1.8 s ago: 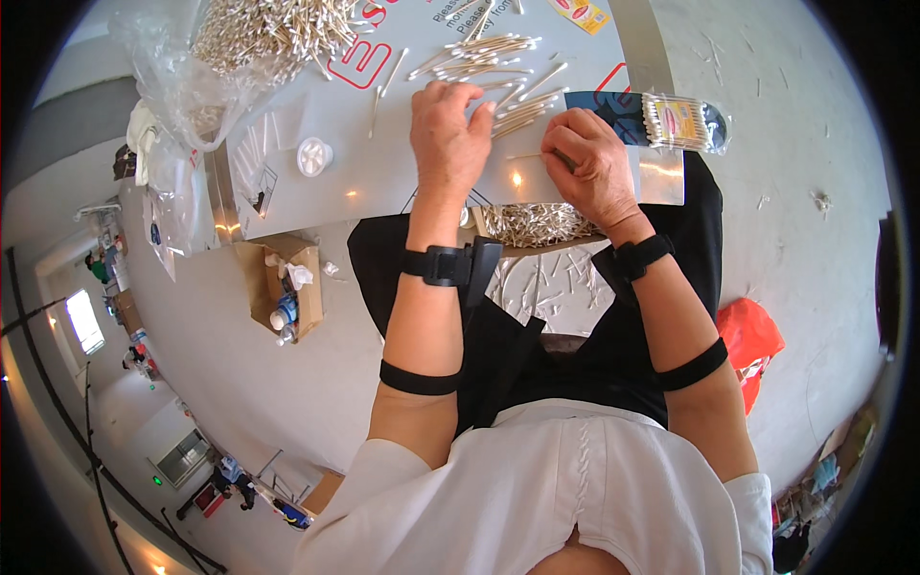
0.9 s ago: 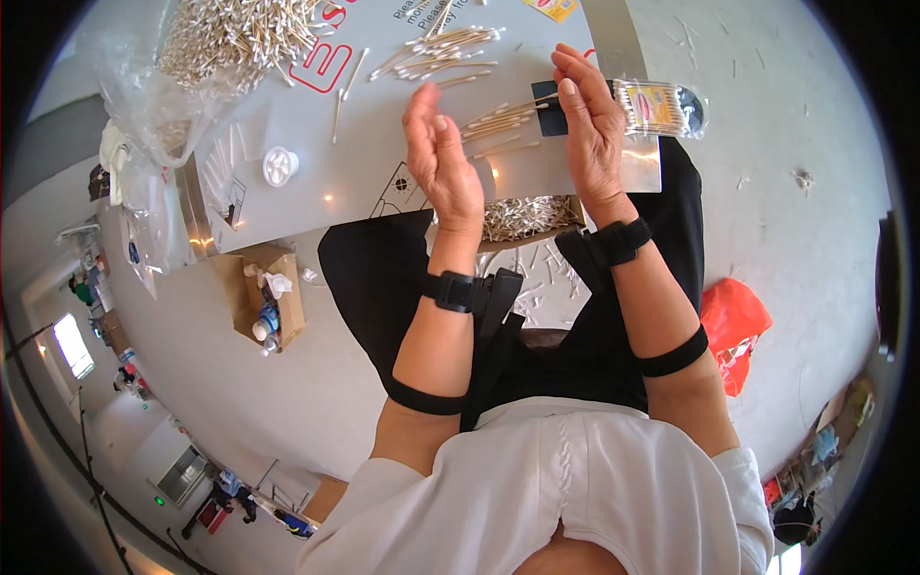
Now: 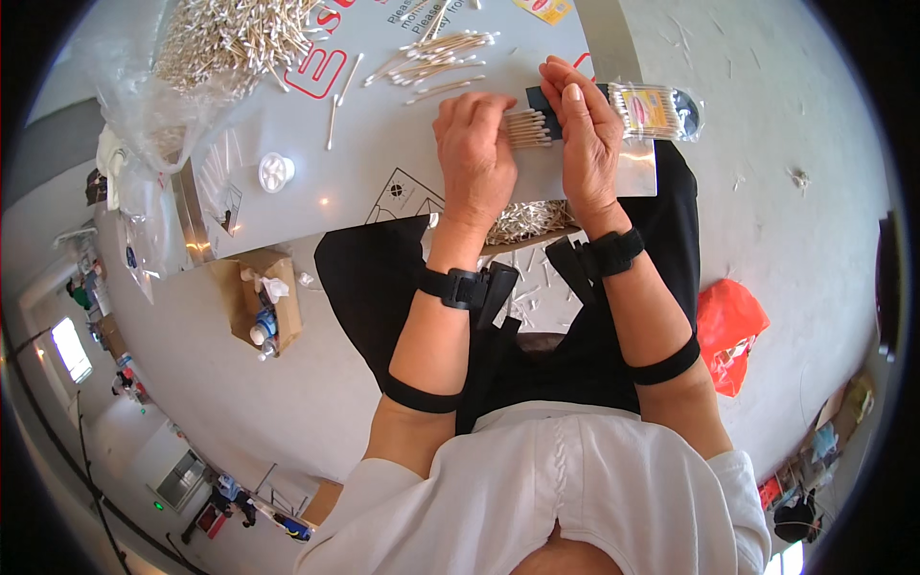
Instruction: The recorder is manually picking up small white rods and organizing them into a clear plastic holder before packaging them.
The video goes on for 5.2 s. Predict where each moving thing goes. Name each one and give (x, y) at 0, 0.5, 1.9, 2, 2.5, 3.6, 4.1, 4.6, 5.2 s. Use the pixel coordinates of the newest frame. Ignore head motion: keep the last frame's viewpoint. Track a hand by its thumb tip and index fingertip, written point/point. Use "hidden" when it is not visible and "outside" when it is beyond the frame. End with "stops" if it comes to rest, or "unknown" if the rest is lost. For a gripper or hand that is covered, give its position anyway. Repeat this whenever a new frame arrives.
left hand: (498, 129)/(513, 105) (447, 103)/(445, 88) (450, 85)/(454, 68) (454, 82)/(457, 70) (488, 200)/(485, 190) (484, 92)/(463, 61) (483, 84)/(487, 70) (496, 73)/(496, 63) (491, 89)/(497, 74)
right hand: (575, 84)/(552, 66) (551, 87)/(538, 72) (554, 59)/(534, 43) (554, 57)/(534, 42) (572, 56)/(543, 41) (553, 56)/(532, 38) (588, 58)/(560, 41) (583, 61)/(557, 44) (576, 53)/(548, 38)

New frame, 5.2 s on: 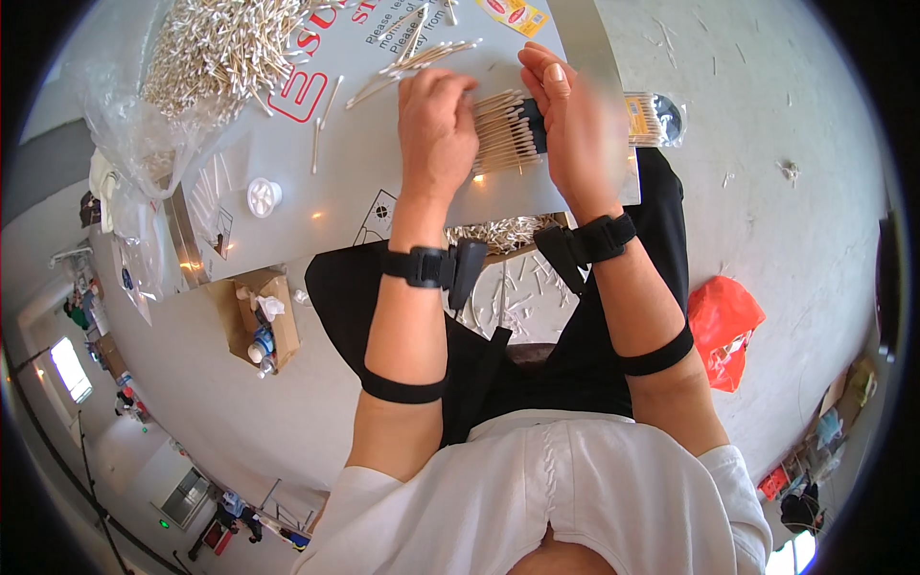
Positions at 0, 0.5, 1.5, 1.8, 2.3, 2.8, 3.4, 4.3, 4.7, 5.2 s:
bunch of wooden cotton swabs: (500, 132) (494, 133) (497, 122) (496, 121) (497, 117) (493, 124) (492, 124) (492, 124) (501, 115) (498, 110)
left hand: (472, 105)/(478, 90) (451, 109)/(423, 74) (544, 154)/(477, 87) (537, 156)/(486, 86) (543, 153)/(492, 82) (458, 102)/(410, 64) (394, 99)/(397, 59) (490, 178)/(450, 126) (526, 148)/(482, 90) unknown
right hand: (555, 66)/(527, 50) (550, 73)/(518, 53) (569, 84)/(539, 66) (565, 89)/(535, 67) (567, 86)/(539, 64) (555, 62)/(529, 36) (554, 66)/(526, 44) (565, 181)/(560, 172) stops

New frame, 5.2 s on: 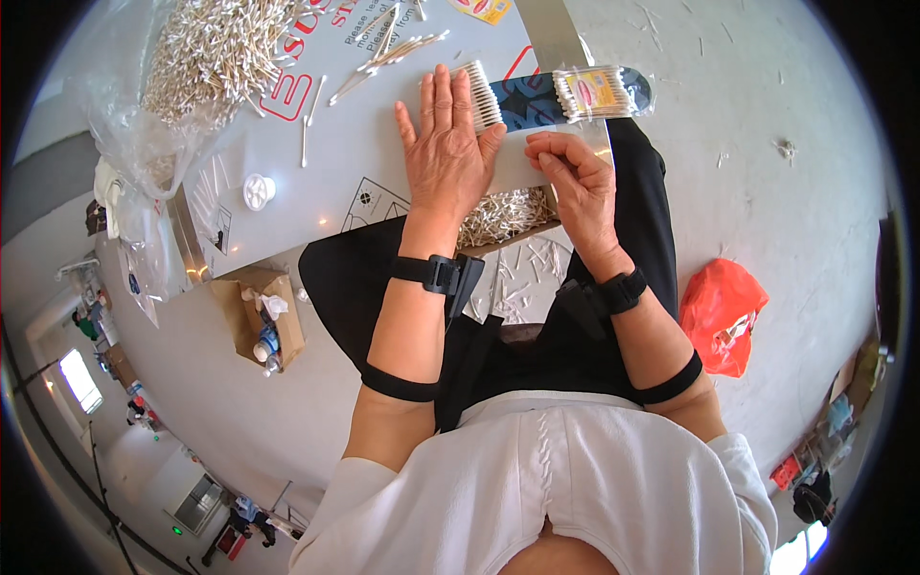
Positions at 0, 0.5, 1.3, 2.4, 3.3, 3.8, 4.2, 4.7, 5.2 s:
right hand: (540, 155)/(533, 150) (538, 146)/(531, 140) (526, 39)/(496, 22) (511, 116)/(506, 112) (505, 113)/(505, 107) (501, 110)/(498, 96) (500, 104)/(496, 93) (498, 93)/(490, 77) (493, 85)/(491, 72)

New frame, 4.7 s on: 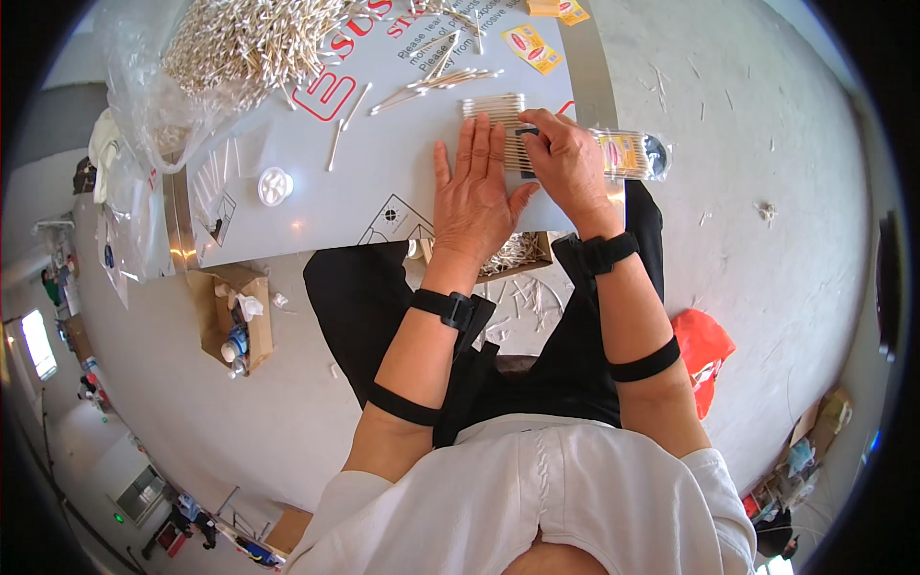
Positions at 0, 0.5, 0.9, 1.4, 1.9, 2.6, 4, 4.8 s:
clear plastic swab packet with yellow label: (628, 154) (628, 154) (628, 154) (628, 154) (614, 153) hidden hidden (609, 153)
bunch of wooden cotton swabs: (506, 148) (511, 148) (509, 150) (512, 154) (515, 150) (573, 151) stops
left hand: (534, 183)/(496, 124) (535, 185)/(496, 128) (531, 189)/(496, 134) (530, 194)/(492, 135) (534, 193)/(499, 132) (588, 195)/(564, 130) (579, 166)/(575, 132) (554, 126)/(529, 92)
right hand: (530, 137)/(525, 120) (527, 129)/(527, 116) (531, 167)/(523, 126) (544, 134)/(537, 100) (607, 161)/(633, 112) unknown

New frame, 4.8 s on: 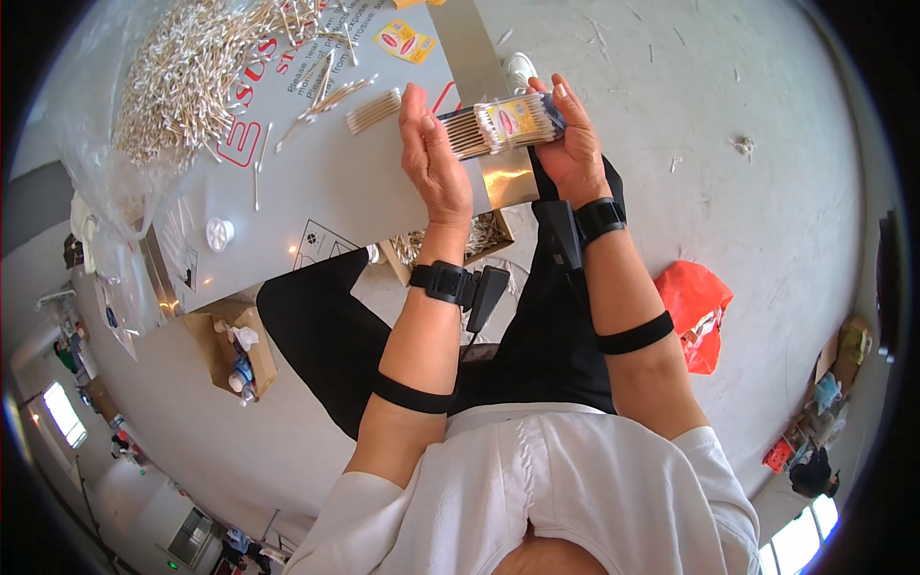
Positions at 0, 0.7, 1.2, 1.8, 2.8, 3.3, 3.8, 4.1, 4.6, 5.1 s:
clear plastic swab packet with yellow label: (519, 121) (513, 122) (512, 123) (513, 123) (516, 117) (517, 117) (529, 112) stops
left hand: (427, 114)/(411, 85) (455, 141)/(427, 88) (465, 139)/(438, 87) (456, 104)/(428, 73) (485, 117)/(453, 80) (489, 129)/(449, 87) (466, 116)/(456, 78) (455, 111)/(435, 77) (463, 99)/(442, 71) (486, 144)/(459, 101)
right hand: (558, 85)/(548, 76) (543, 88)/(527, 80) (544, 88)/(529, 81) (540, 87)/(527, 78) (536, 104)/(541, 88) (511, 120)/(512, 113) (496, 120)/(507, 103) (525, 102)/(517, 101) (522, 104)/(512, 101) (516, 107)/(513, 101)

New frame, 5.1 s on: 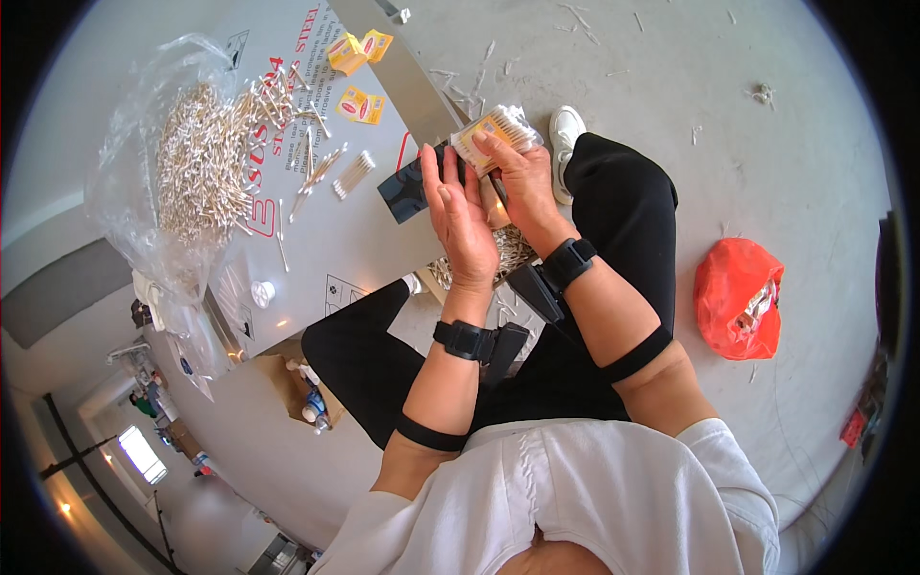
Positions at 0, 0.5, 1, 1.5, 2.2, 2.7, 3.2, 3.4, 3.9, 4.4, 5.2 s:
clear plastic swab packet with yellow label: (493, 139) (497, 138) (497, 138) (550, 138) (425, 212) (421, 209) (427, 200) (426, 202) (408, 217) (418, 221) (416, 221)
left hand: (436, 190)/(424, 148) (419, 156)/(414, 122) (412, 160)/(412, 121) (498, 168)/(494, 121) (408, 227)/(402, 227) (417, 205)/(407, 210) (423, 192)/(406, 204) (422, 199)/(411, 200) (390, 200)/(380, 204) (407, 206)/(392, 219) (427, 259)/(413, 246)
right hand: (478, 137)/(479, 129) (480, 133)/(481, 126) (477, 134)/(480, 125) (557, 110)/(560, 116) (447, 206)/(435, 178) (424, 206)/(435, 199) (428, 196)/(444, 191) (427, 197)/(439, 192) (403, 198)/(414, 192) (417, 205)/(427, 200) (455, 246)/(450, 242)

